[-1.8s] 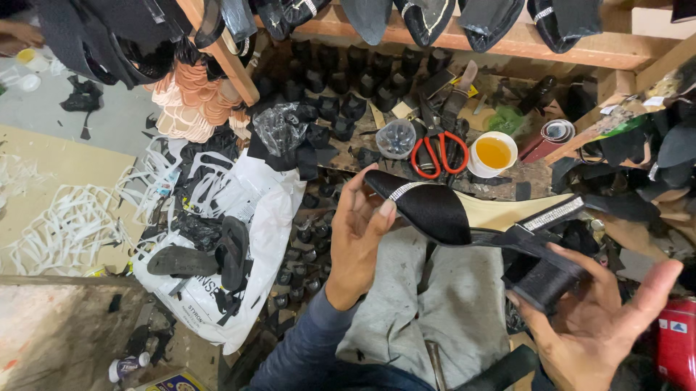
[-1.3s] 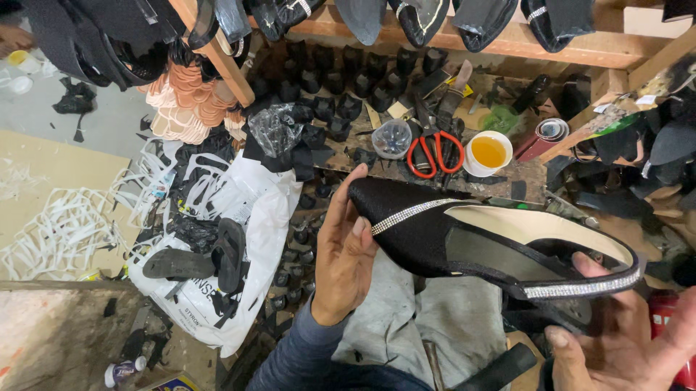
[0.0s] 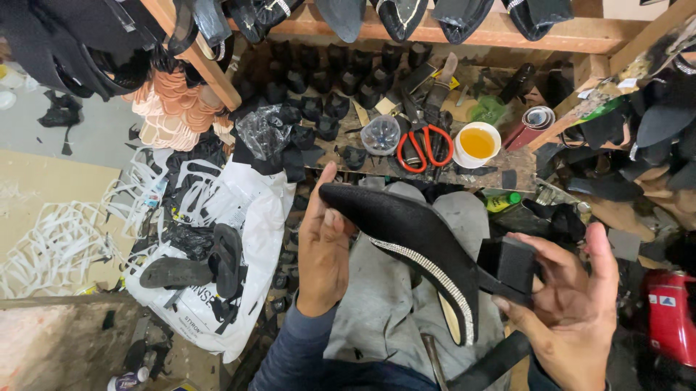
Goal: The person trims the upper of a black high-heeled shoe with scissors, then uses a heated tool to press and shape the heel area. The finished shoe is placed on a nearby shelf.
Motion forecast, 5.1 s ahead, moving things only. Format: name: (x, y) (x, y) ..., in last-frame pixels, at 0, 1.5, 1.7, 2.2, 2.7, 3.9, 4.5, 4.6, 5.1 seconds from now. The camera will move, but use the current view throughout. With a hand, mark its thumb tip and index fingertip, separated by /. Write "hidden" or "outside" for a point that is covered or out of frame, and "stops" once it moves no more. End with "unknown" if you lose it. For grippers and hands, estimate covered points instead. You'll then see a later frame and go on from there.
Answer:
black high-heeled shoe with rhinestone strap: (435, 255) (439, 268) (439, 270) (452, 282) (464, 299) (452, 245) (440, 210) (436, 207) (415, 187)
left hand: (335, 207)/(330, 165) (356, 228)/(373, 218) (367, 230)/(386, 224) (458, 318)/(476, 244) (467, 330)/(491, 266) (379, 214)/(384, 203) (421, 296)/(424, 259) (423, 284)/(422, 255) (409, 261)/(409, 235)
right hand: (502, 303)/(596, 229) (490, 300)/(616, 223) (486, 301)/(612, 224) (479, 312)/(580, 223) (488, 325)/(598, 237) (515, 254)/(534, 219) (441, 316)/(473, 268) (421, 318)/(441, 270) (442, 298)/(515, 253)

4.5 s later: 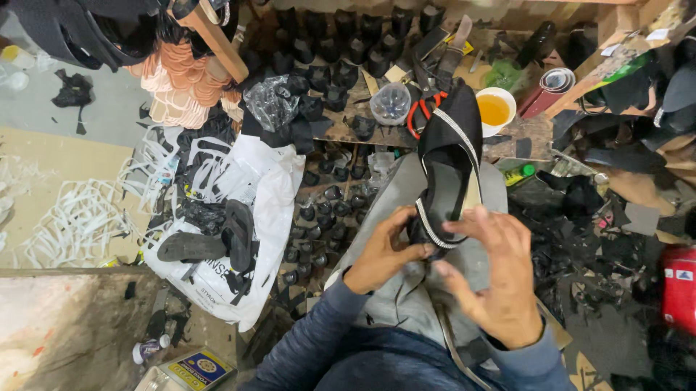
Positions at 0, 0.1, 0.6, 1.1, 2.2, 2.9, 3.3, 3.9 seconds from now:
black high-heeled shoe with rhinestone strap: (448, 165) (445, 164) (424, 141) (420, 140) (434, 40) (467, 100) (500, 97) (515, 107)
left hand: (428, 251)/(431, 215) (430, 240)/(430, 212) (416, 216)/(417, 191) (419, 214)/(423, 196) (421, 158)/(417, 120) (471, 218)/(465, 164) (469, 232)/(461, 195) (463, 237)/(453, 216)
right hand: (446, 262)/(480, 209) (427, 265)/(448, 213) (448, 245)/(523, 194) (431, 239)/(508, 180) (418, 186)/(575, 134) (451, 210)/(577, 144) (456, 209)/(596, 197) (588, 230)/(549, 159)

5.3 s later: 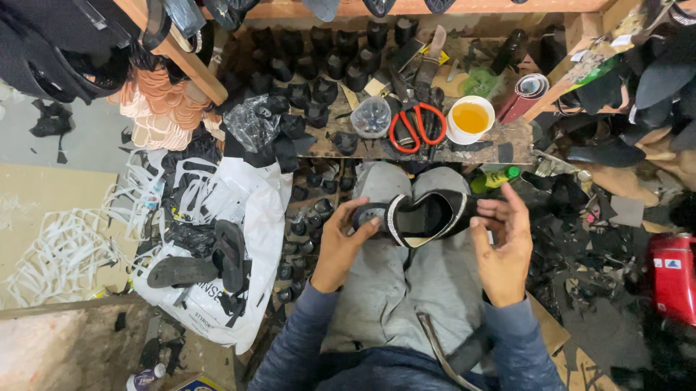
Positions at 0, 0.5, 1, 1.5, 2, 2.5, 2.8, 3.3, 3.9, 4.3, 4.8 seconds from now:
black high-heeled shoe with rhinestone strap: (419, 217) (413, 214) (425, 215) (429, 217) (423, 220) (444, 189) (409, 143) (405, 134) (412, 136) (404, 141) (396, 139)
left hand: (380, 227)/(371, 199) (370, 220)/(363, 193) (379, 223)/(372, 199) (387, 236)/(382, 194) (378, 248)/(370, 199) (409, 274)/(403, 223) (410, 252)/(383, 193) (412, 253)/(383, 190) (419, 256)/(384, 193) (419, 252)/(391, 195) (414, 246)/(395, 198)
right hand: (476, 220)/(507, 185) (470, 216)/(495, 182) (481, 219)/(520, 189) (490, 224)/(528, 194) (484, 214)/(515, 185) (493, 136)/(535, 89) (462, 196)/(486, 146) (412, 244)/(451, 176) (419, 242)/(452, 177) (416, 245)/(465, 175) (415, 247)/(464, 180)

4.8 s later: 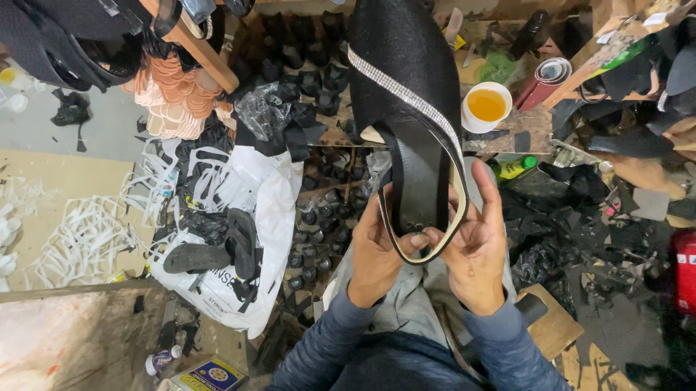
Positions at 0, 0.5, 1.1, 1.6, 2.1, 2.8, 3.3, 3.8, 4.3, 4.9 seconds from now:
black high-heeled shoe with rhinestone strap: (408, 125) outside outside outside outside outside stops
left hand: (425, 233)/(406, 185) (382, 100)/(372, 59) outside outside outside outside outside outside outside (443, 176)/(442, 154)
right hand: (426, 234)/(478, 167) (452, 196)/(484, 153) (461, 195)/(479, 163) (463, 193)/(482, 161) (483, 191)/(496, 163) (479, 189)/(487, 165) (475, 187)/(482, 164) (473, 191)/(477, 169) (455, 189)/(457, 169) (467, 187)/(480, 162)

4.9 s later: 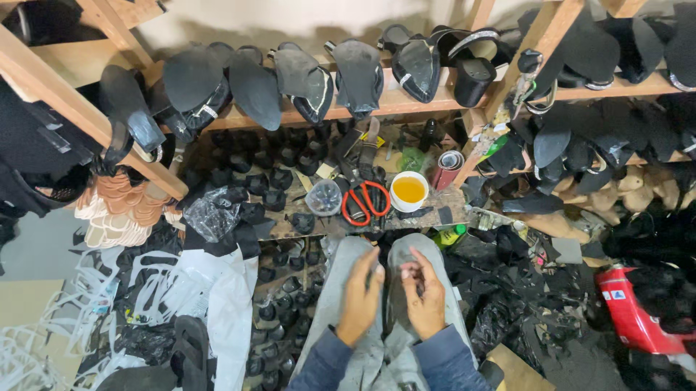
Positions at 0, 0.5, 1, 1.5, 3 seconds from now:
left hand: (382, 268)/(378, 248) (334, 263)/(335, 235) (356, 287)/(353, 262) (355, 284)/(356, 284) (410, 304)/(406, 299)
right hand: (406, 273)/(412, 250) (361, 343)/(364, 288) (371, 319)/(383, 264) (406, 308)/(406, 261) (447, 308)/(452, 279)

